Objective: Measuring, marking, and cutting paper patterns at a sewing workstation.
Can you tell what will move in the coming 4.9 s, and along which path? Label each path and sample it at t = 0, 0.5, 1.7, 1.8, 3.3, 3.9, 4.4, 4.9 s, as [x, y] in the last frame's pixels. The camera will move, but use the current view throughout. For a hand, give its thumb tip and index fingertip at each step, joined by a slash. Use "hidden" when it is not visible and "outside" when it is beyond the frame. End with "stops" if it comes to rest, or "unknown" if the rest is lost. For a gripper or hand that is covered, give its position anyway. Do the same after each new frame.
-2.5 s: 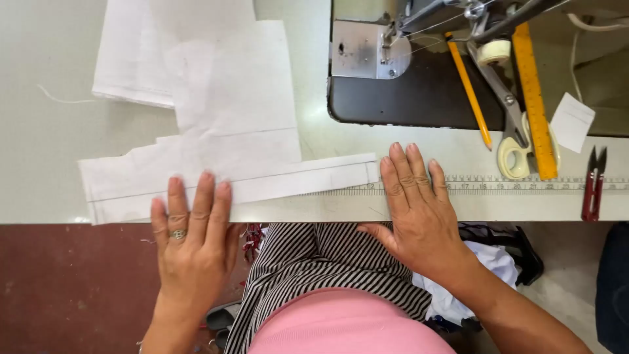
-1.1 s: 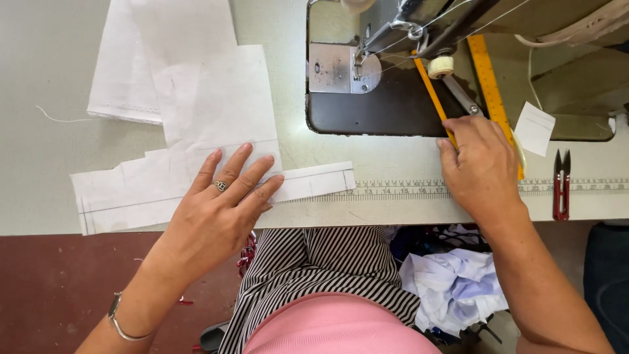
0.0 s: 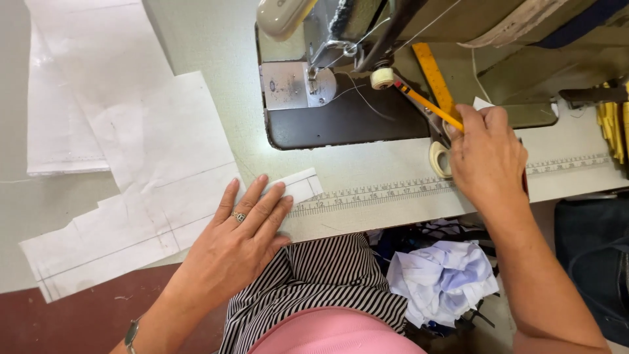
yellow pencil: [434, 109] [453, 121] [406, 296] [453, 286] [370, 195] [371, 187] stops
yellow ruler: [441, 93] [447, 106] [354, 234] [357, 232] [347, 232] [355, 230] [358, 231] [359, 231]
left hand: [290, 240]/[290, 198] [292, 238]/[290, 198] [288, 223]/[294, 198] [288, 222]/[294, 198] [283, 221]/[292, 197] [288, 223]/[295, 196] [311, 247]/[312, 200] [311, 245]/[312, 200]
right hand: [458, 135]/[461, 107] [459, 149]/[465, 115] [407, 283]/[399, 254] [428, 269]/[410, 252] [333, 193]/[321, 182] [329, 186]/[316, 179] stops

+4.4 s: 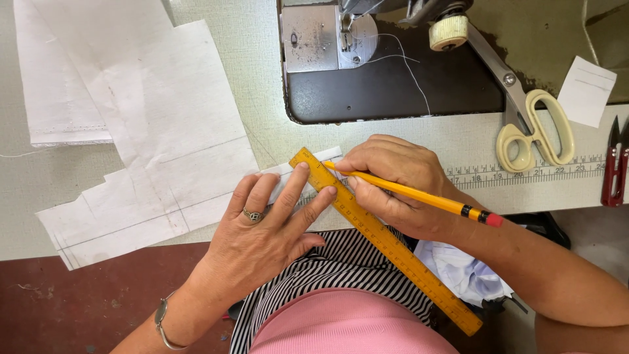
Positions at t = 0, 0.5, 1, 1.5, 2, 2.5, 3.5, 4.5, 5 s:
white pattern sheet with pencil lines: [167, 145] [167, 145] [167, 145] [167, 145] [167, 145] [167, 145] [192, 135] [194, 121] [204, 113]
yellow pencil: [413, 194] [414, 192] [423, 180] [417, 193] [445, 209] [398, 286] [522, 3] [499, 57] [499, 57]
yellow ruler: [386, 241] [387, 241] [384, 242] [384, 242] [383, 241] [365, 233] [576, 10] [264, 259] [264, 259]
cream-handled scissors: [516, 97] [516, 97] [516, 97] [516, 97] [516, 97] [516, 97] [516, 97] [525, 88] [555, 92]
left hand: [330, 243]/[334, 189] [330, 240]/[335, 189] [329, 242]/[334, 189] [329, 238]/[333, 189] [327, 234]/[332, 189] [328, 242]/[329, 192] [312, 254]/[316, 209] [245, 247]/[199, 199] [297, 263]/[309, 249]
right hand: [354, 177]/[339, 167] [357, 177]/[339, 167] [359, 169]/[345, 160] [359, 177]/[343, 167] [387, 211]/[398, 229] [404, 272]/[395, 226] [539, 33]/outside [548, 136]/[558, 106] [569, 135]/[561, 107]

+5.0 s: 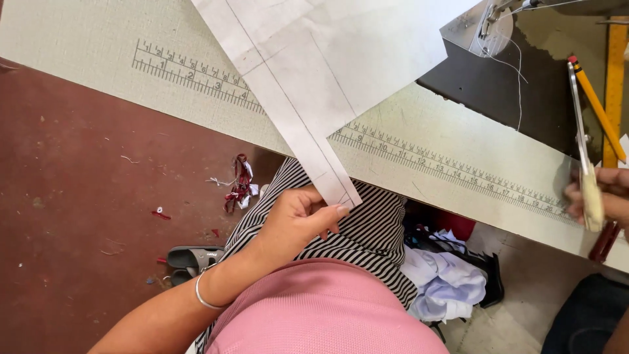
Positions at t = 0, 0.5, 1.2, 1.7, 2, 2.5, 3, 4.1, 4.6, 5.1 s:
white pattern sheet with pencil lines: [329, 25] [325, 39] [324, 44] stops
cream-handled scissors: [584, 157] [410, 277] [382, 261] [383, 260] [382, 260] stops
left hand: [347, 209]/[356, 202] [351, 210]/[352, 223] [350, 217]/[352, 230] [351, 217]/[352, 234] [352, 218]/[352, 235] [350, 218]/[353, 229] [350, 217]/[351, 230] [350, 219]/[351, 231] [346, 215]/[337, 234] [331, 194]/[341, 202]
right hand: [573, 197]/[573, 174] [420, 332]/[411, 306] [375, 300]/[381, 281] [374, 300]/[378, 279] [375, 299]/[377, 278] [372, 299]/[376, 278] [372, 299]/[378, 281] [375, 295]/[382, 284] stops

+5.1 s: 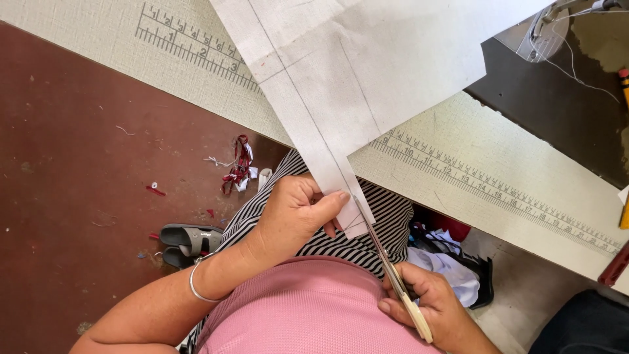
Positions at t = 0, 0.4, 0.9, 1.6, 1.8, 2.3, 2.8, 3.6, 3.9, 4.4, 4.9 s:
white pattern sheet with pencil lines: [357, 32] [357, 33] [357, 34] [356, 41] [355, 43] [354, 46] [353, 54] [352, 55] [351, 58] stops
left hand: [346, 196]/[355, 205] [347, 196]/[355, 207] [346, 197]/[354, 209] [349, 204]/[350, 222] [349, 204]/[353, 221] [348, 207]/[349, 225] [338, 192]/[339, 211] [338, 198]/[336, 216] [344, 202]/[336, 221] stops

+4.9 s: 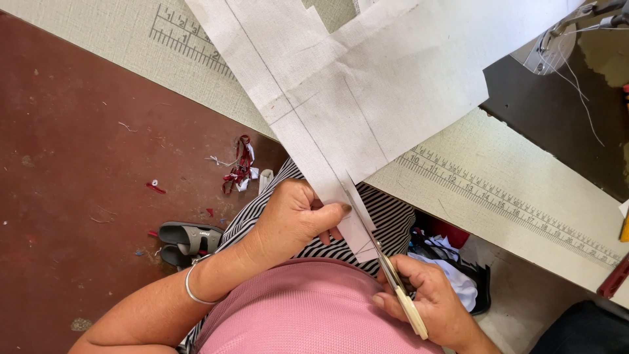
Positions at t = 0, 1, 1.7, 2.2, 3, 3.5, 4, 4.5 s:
white pattern sheet with pencil lines: [361, 70] [360, 74] [360, 75] [358, 73] [360, 79] [359, 80] stops
cream-handled scissors: [385, 262] [382, 261] [380, 257] [380, 258] [378, 253] [379, 253] [375, 245] [376, 246]
left hand: [346, 209]/[345, 225] [337, 194]/[327, 220] [335, 195]/[317, 220] [331, 186]/[320, 214] [330, 186]/[326, 208] [327, 190]/[327, 209] [322, 180]/[320, 202] [322, 182]/[322, 205]
right hand: [373, 300]/[383, 288] [368, 300]/[379, 285] [369, 295]/[378, 283] [368, 296]/[378, 285] [364, 293]/[372, 279] [367, 290]/[381, 283] [362, 290]/[373, 277] [365, 289]/[372, 274]

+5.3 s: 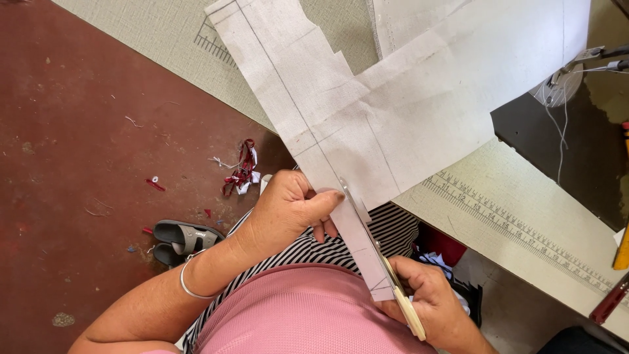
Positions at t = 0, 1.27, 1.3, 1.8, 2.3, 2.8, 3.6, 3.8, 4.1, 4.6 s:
white pattern sheet with pencil lines: [381, 105] [377, 112] [377, 112] [374, 114] [374, 118] [375, 119] [375, 122] stops
cream-handled scissors: [383, 260] [379, 254] [379, 254] [381, 256] [380, 252] [379, 252] [378, 250] stops
left hand: [338, 197]/[333, 223] [337, 207]/[339, 229] [337, 208]/[339, 229] [324, 184]/[330, 203] [326, 187]/[330, 210] [325, 189]/[329, 214] [322, 181]/[326, 204] [321, 181]/[328, 204] stops
right hand: [375, 303]/[377, 285] [372, 297]/[381, 285] [372, 297]/[386, 287] [371, 303]/[373, 281] [373, 287]/[374, 277] [377, 286]/[382, 280] [371, 290]/[378, 278] [374, 285]/[376, 275] [381, 283]/[393, 283] [377, 284]/[378, 276]

